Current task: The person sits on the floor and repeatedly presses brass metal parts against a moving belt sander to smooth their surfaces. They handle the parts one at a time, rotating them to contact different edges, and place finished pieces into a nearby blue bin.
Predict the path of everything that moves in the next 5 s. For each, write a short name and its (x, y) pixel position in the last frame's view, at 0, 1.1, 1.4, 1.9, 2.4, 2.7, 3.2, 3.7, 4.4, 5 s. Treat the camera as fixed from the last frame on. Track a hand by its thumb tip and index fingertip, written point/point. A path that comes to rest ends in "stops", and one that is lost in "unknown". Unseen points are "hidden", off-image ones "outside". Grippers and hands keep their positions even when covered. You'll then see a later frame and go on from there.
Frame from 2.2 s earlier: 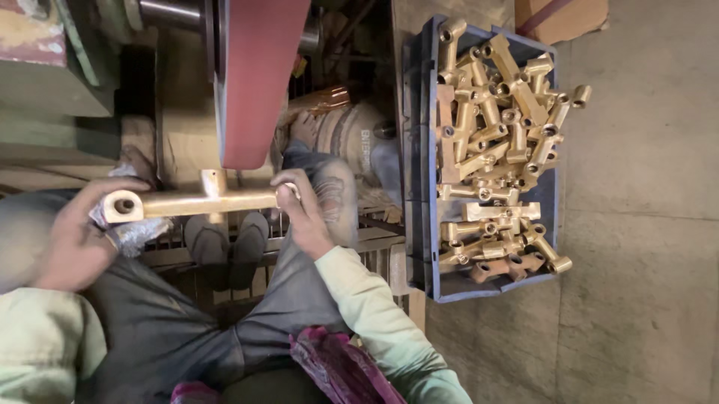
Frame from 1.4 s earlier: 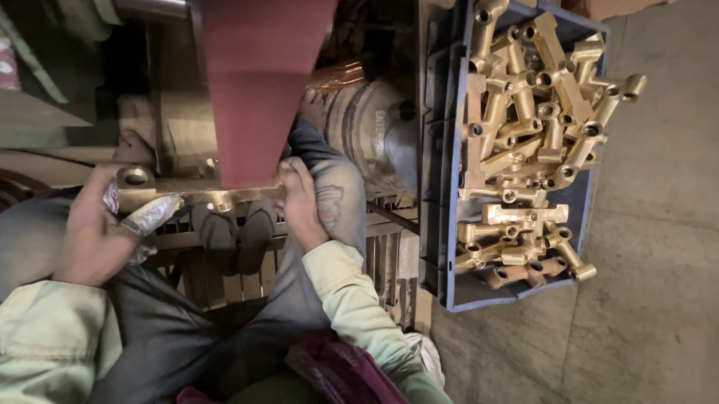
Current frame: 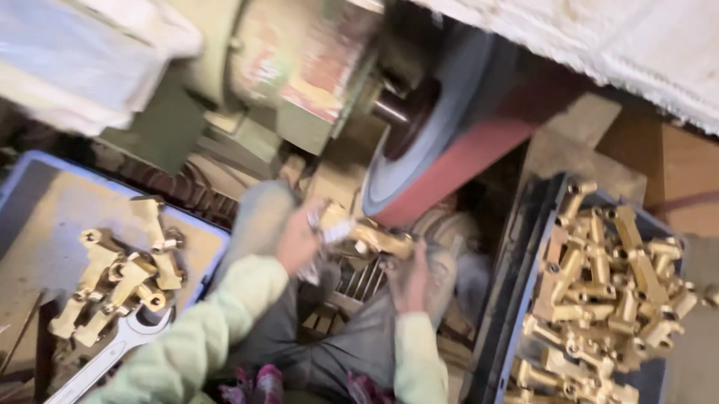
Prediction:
brass faucet body: (368, 236) (390, 252) (390, 251) (380, 253) (380, 287) (377, 312) (385, 266) (390, 258) (387, 249) (387, 244)
crumpled silver foil wrapper: (329, 233) (351, 255) (353, 248) (351, 248) (344, 279) (340, 300) (346, 258) (351, 250) (349, 252) (346, 249)
left hand: (335, 225)/(329, 199) (350, 258)/(365, 241) (366, 252)/(369, 242) (364, 243)/(369, 241) (359, 294)/(361, 268) (356, 315)/(369, 289) (356, 262)/(361, 241) (366, 251)/(368, 243) (363, 247)/(365, 245) (351, 246)/(366, 241)
right hand: (423, 239)/(403, 231) (393, 259)/(404, 233) (394, 249)/(395, 227) (393, 239)/(385, 230) (388, 282)/(388, 263) (392, 316)/(391, 291) (385, 278)/(407, 246) (382, 265)/(392, 240) (385, 256)/(384, 235) (379, 255)/(384, 234)

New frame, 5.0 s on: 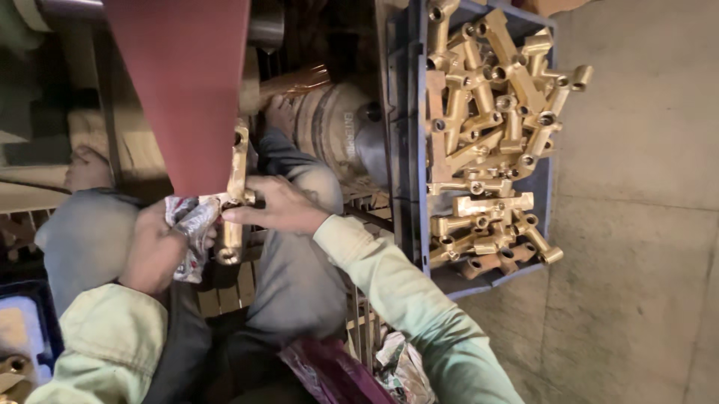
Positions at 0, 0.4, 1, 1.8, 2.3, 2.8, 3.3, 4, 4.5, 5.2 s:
brass faucet body: (235, 196) (246, 229) (270, 286) (227, 210) (227, 200) (229, 189) (226, 199) (171, 205) (171, 190) (163, 215)
crumpled silver foil wrapper: (191, 230) (191, 250) (156, 332) (136, 218) (144, 215) (156, 231) (139, 214) (78, 215) (88, 212) (40, 227)
left hand: (196, 223)/(211, 206) (203, 255)/(195, 224) (204, 353)/(191, 297) (172, 235)/(143, 177) (176, 227)/(140, 171) (165, 215)/(170, 197) (169, 237)/(138, 175) (113, 214)/(81, 163) (106, 185)/(107, 186) (60, 213)/(27, 172)
right hand: (226, 219)/(225, 187) (235, 248)/(232, 209) (349, 263)/(302, 249) (269, 225)/(278, 193) (270, 211)/(276, 184) (274, 187)/(282, 177) (270, 213)/(278, 182) (249, 190)/(252, 170) (243, 153)/(240, 159) (262, 198)/(266, 191)

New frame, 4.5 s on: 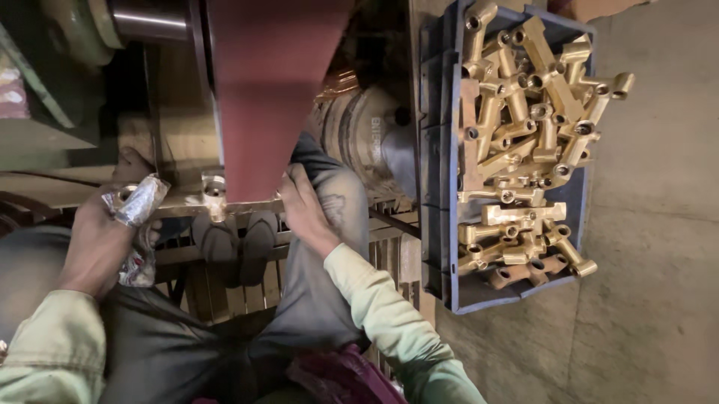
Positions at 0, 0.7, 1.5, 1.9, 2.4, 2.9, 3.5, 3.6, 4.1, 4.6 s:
brass faucet body: (211, 200) (207, 228) hidden hidden hidden hidden hidden hidden hidden hidden
brass faucet body: (524, 213) (524, 213) (516, 207) (525, 213) (420, 282) (262, 295) (276, 278) (274, 262) (264, 223) (266, 216)
crumpled silver foil wrapper: (136, 219) (99, 238) hidden hidden (303, 301) (216, 374) (229, 292) (227, 273) (218, 234) (220, 233)
left hand: (153, 194)/(153, 193) (118, 226)/(89, 186) (345, 85)/(370, 78) (364, 97)/(377, 88) (314, 310)/(313, 262) (244, 360)/(202, 340) (246, 290)/(249, 263) (241, 273)/(243, 252) (234, 222)/(237, 211) (226, 221)/(241, 206)
right hand: (280, 166)/(276, 171) (299, 213)/(302, 205) (500, 223)/(515, 208) (497, 211)/(506, 202) (515, 291)/(489, 270) (276, 323)/(296, 264) (284, 279)/(279, 254) (282, 259)/(277, 238) (263, 195)/(260, 196) (264, 189)/(258, 182)

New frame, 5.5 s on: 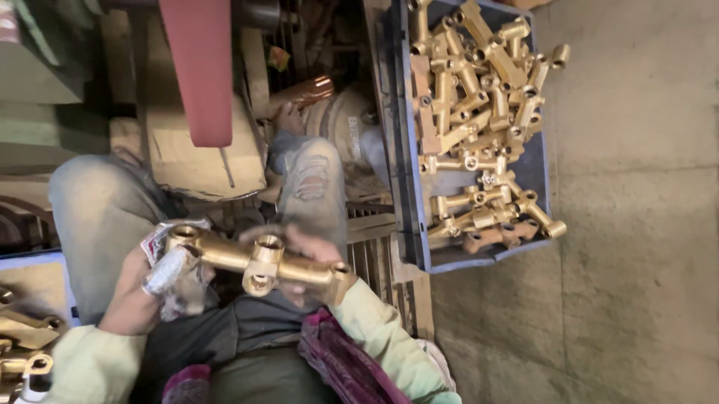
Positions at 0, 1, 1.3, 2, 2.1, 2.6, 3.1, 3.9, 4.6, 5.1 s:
brass faucet body: (261, 260) (245, 159) (248, 163) (178, 170) (182, 171) (176, 165) (249, 249) (243, 170) (247, 166) (207, 186)
crumpled silver foil wrapper: (174, 269) (207, 181) (224, 181) (100, 198) (104, 194) (148, 163) (264, 320) (165, 175) (213, 183) (136, 205)
left hand: (181, 253)/(193, 226) (181, 150)/(197, 141) (220, 157)/(234, 146) (120, 184)/(100, 167) (123, 180)/(100, 166) (176, 163)/(128, 153) (256, 324)/(257, 284) (172, 166)/(175, 157) (185, 156)/(202, 146) (124, 190)/(134, 176)
right hand: (297, 222)/(253, 238) (263, 157)/(283, 148) (234, 168)/(265, 152) (252, 147)/(237, 156) (251, 148)/(234, 157) (228, 155)/(203, 169) (272, 245)/(243, 247) (297, 172)/(290, 174) (257, 166)/(278, 156) (277, 176)/(281, 163)

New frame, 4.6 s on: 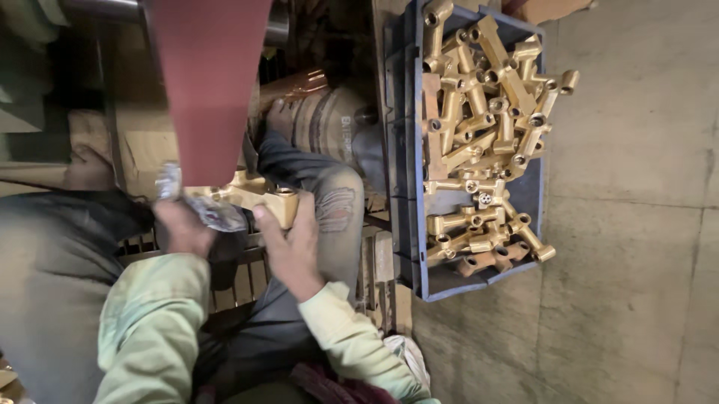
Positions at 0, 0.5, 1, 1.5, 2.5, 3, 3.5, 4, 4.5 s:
brass faucet body: (242, 195) (197, 221) (174, 199) (166, 199) (246, 231) (244, 192) (239, 200) (236, 210) (250, 227)
crumpled silver foil wrapper: (200, 204) (116, 242) (82, 221) (126, 222) (199, 236) (198, 220) (196, 221) (196, 223) (196, 241)
left hand: (169, 174)/(189, 163) (101, 228)/(113, 209) (89, 205)/(76, 187) (153, 221)/(109, 211) (214, 239)/(210, 211) (217, 214)/(215, 200) (216, 213)/(212, 201) (212, 213)/(211, 201) (209, 245)/(209, 221)
right hand: (259, 211)/(281, 196) (277, 213)/(279, 193) (249, 177)/(232, 184) (221, 179)/(197, 185) (245, 254)/(253, 189) (229, 228)/(226, 189) (237, 201)/(227, 187) (237, 178)/(245, 213) (244, 190)/(225, 231)

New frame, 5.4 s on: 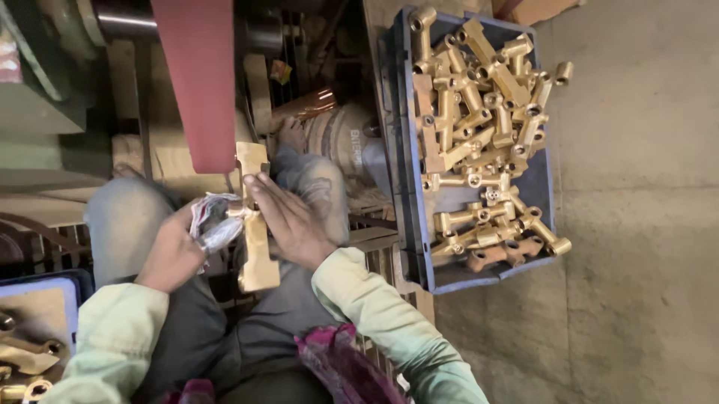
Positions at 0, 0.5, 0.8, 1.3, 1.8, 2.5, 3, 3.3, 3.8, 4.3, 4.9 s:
brass faucet body: (255, 215) (251, 203) (250, 198) (249, 182) (249, 196) (266, 260) (258, 277) (250, 273) (253, 243) (246, 185) (241, 182)
crumpled silver foil wrapper: (215, 224) (212, 210) (210, 210) (208, 210) (212, 211) (214, 282) (191, 331) (159, 330) (164, 255) (179, 207) (173, 211)
left hand: (220, 230)/(221, 200) (227, 200)/(227, 192) (224, 200)/(225, 190) (222, 202)/(224, 187) (225, 200)/(227, 190) (225, 288)/(221, 260) (244, 344)/(177, 291) (172, 312)/(165, 277) (193, 257)/(166, 217) (201, 209)/(183, 177) (185, 194)/(180, 175)
right hand: (258, 234)/(253, 183) (253, 209)/(247, 156) (249, 220)/(247, 165) (242, 203)/(249, 164) (250, 161)/(245, 178) (296, 250)/(262, 239) (291, 277)/(257, 256) (266, 312)/(272, 265) (295, 263)/(306, 229) (284, 198)/(297, 171) (275, 187)/(292, 173)

